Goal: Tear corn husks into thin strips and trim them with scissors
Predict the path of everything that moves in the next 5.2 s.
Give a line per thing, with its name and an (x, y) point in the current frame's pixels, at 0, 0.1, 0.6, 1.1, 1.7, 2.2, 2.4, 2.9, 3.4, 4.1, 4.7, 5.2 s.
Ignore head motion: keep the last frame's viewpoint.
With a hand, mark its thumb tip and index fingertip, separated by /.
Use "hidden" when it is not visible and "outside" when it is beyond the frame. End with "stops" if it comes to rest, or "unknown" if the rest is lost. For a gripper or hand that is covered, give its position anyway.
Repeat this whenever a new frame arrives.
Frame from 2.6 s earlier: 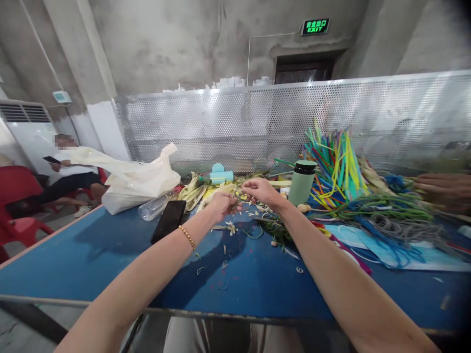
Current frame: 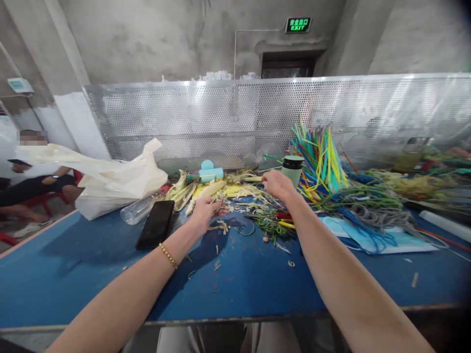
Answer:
left hand: (224, 204)/(223, 205) (224, 204)/(223, 204) (224, 207)/(223, 200) (223, 208)/(219, 204) (221, 207)/(217, 204) (219, 203)/(214, 198) (218, 202)/(214, 198) (220, 203)/(216, 197) (221, 198)/(224, 197) (227, 205)/(226, 198) (224, 207)/(224, 199) (223, 207)/(223, 201)
right hand: (264, 184)/(262, 184) (258, 194)/(253, 195) (259, 201)/(255, 199) (262, 205)/(258, 204) (263, 189)/(261, 190) (248, 183)/(242, 182) (239, 186)/(235, 186) (233, 182)/(232, 182) (234, 200)/(230, 199) (246, 217)/(252, 214) (253, 190)/(251, 190) (265, 176)/(262, 172)

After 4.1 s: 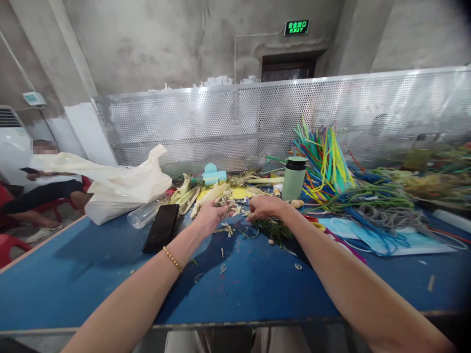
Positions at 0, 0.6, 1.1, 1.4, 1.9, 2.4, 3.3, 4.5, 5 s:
torn corn husk piece: hidden (253, 181) (257, 181) (257, 181) (257, 181) (257, 181) (258, 183) (259, 184) (285, 153)
right hand: (251, 220)/(257, 217) (257, 193)/(255, 193) (268, 179)/(266, 174) (281, 172)/(274, 170) (266, 186)/(260, 185) (269, 199)/(267, 198) (265, 190)/(264, 191) (269, 195)/(262, 191) (296, 163)/(294, 161)

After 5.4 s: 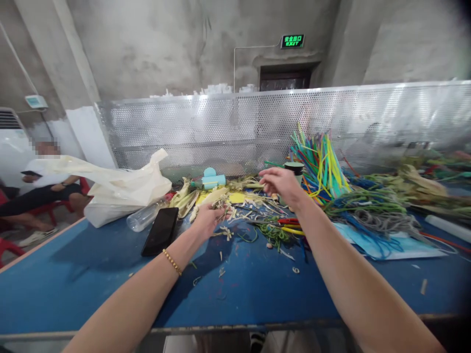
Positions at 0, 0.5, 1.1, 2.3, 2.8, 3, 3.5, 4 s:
left hand: (227, 212)/(226, 206) (228, 208)/(225, 202) (229, 207)/(225, 200) (231, 205)/(230, 205) (213, 198)/(206, 198) (207, 194)/(200, 194) (206, 196)/(203, 195) (208, 198)/(206, 197)
right hand: (262, 180)/(261, 180) (229, 203)/(232, 205) (231, 202)/(233, 203) (230, 204)/(234, 205) (250, 181)/(250, 184) (254, 193)/(250, 197) (252, 212)/(251, 213) (225, 213)/(221, 212)

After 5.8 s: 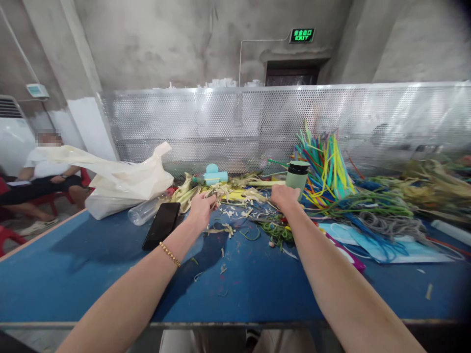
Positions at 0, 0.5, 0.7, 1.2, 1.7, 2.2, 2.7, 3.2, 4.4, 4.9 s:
left hand: (220, 198)/(216, 196) (218, 196)/(213, 196) (218, 197)/(214, 196) (218, 196)/(214, 196) (223, 196)/(219, 195) (222, 189)/(225, 193) (226, 198)/(227, 194) (227, 198)/(225, 194) (230, 198)/(229, 199) (226, 195)/(227, 196)

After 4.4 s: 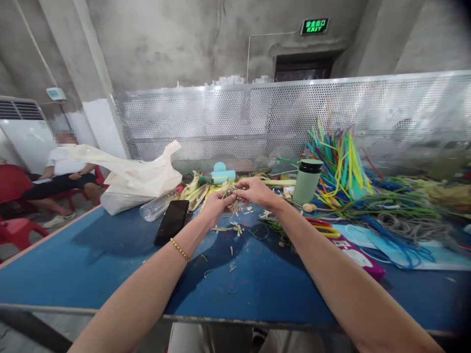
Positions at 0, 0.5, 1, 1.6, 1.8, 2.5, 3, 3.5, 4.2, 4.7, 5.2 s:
left hand: (239, 197)/(238, 198) (235, 194)/(236, 195) (239, 199)/(239, 198) (241, 200)/(237, 201) (223, 190)/(219, 191) (226, 221)/(225, 220) (232, 211)/(232, 212) (240, 205)/(238, 206) (242, 199)/(236, 203) stops
right hand: (233, 193)/(240, 196) (231, 193)/(236, 194) (233, 191)/(237, 191) (234, 192)/(237, 192) (239, 192)/(246, 195) (247, 206)/(240, 208) (241, 186)/(235, 187) (240, 192)/(241, 198) (237, 195)/(242, 198) (238, 196)/(242, 199) (242, 198)/(244, 198)

